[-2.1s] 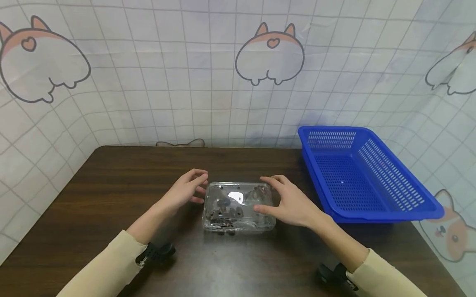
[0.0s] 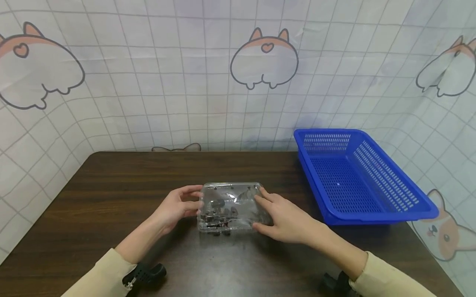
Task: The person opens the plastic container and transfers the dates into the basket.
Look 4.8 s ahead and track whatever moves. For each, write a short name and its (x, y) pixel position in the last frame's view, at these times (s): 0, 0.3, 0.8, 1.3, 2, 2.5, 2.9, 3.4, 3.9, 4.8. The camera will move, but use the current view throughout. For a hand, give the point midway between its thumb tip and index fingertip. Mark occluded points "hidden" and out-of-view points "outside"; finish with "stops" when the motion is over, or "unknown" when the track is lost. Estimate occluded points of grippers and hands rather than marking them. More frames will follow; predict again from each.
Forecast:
clear plastic clamshell container: (232, 207) (232, 207) (232, 206) (232, 206) (231, 206) (231, 206) (231, 205) (232, 204) (232, 203) (232, 195)
right hand: (253, 208) (252, 207) (253, 208) (253, 208) (252, 211) (253, 208) (257, 202) (256, 197) (256, 186) (256, 161)

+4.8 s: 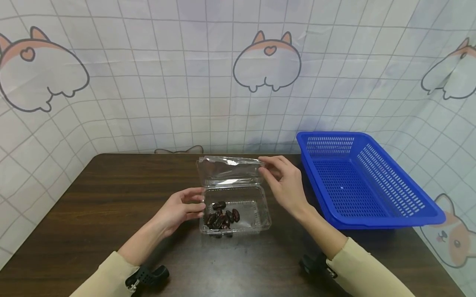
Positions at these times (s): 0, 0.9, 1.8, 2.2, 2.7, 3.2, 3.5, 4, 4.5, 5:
right hand: (258, 164) (259, 157) (258, 161) (258, 166) (256, 173) (258, 174) (259, 173) (249, 177) (238, 189) (232, 203)

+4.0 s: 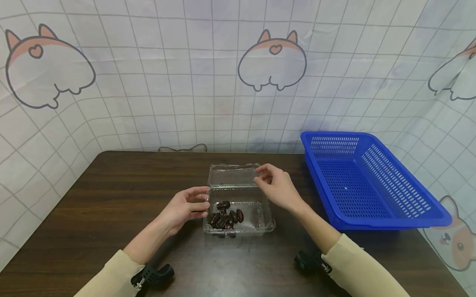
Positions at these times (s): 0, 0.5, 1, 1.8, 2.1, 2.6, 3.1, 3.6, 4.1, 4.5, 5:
dark red date: (239, 215) (239, 215) (239, 215) (239, 212) (239, 211) (238, 203) (246, 188) (265, 180) (291, 171) (313, 169) (335, 172)
right hand: (253, 176) (242, 188) (236, 202) (237, 210) (236, 212) (235, 203) (242, 186) (261, 180) (287, 171) (307, 169) (329, 172)

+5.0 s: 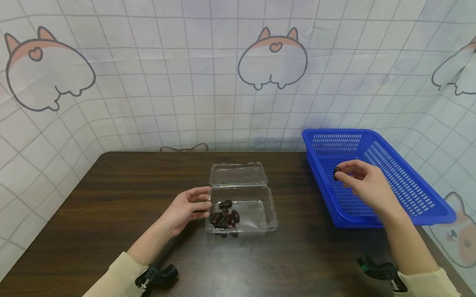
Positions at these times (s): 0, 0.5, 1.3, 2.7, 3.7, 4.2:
dark red date: (338, 171) (342, 181) hidden hidden hidden hidden
right hand: (331, 170) (335, 179) (326, 176) (246, 197) (235, 212) (236, 212)

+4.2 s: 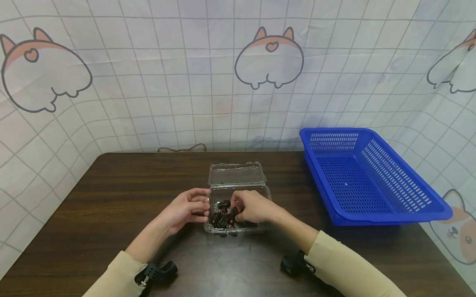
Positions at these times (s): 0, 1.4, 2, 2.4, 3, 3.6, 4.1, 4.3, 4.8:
dark red date: (235, 211) (240, 199) (257, 191) (269, 186) (291, 179) (311, 176) (329, 176) (335, 178) (343, 181)
right hand: (234, 211) (238, 198) (254, 190) (266, 186) (287, 179) (306, 175) (324, 175) (329, 177) (337, 180)

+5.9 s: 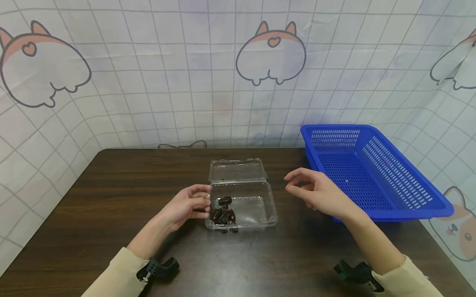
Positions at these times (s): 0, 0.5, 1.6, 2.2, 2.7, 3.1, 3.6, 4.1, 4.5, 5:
pair of dark dates stuck together: hidden hidden hidden hidden hidden (222, 212) (224, 209) (234, 201) (247, 197) (264, 191)
right hand: (284, 183) (254, 196) (230, 209) (228, 210) (224, 210) (221, 210) (224, 204) (234, 197) (246, 191) (264, 186)

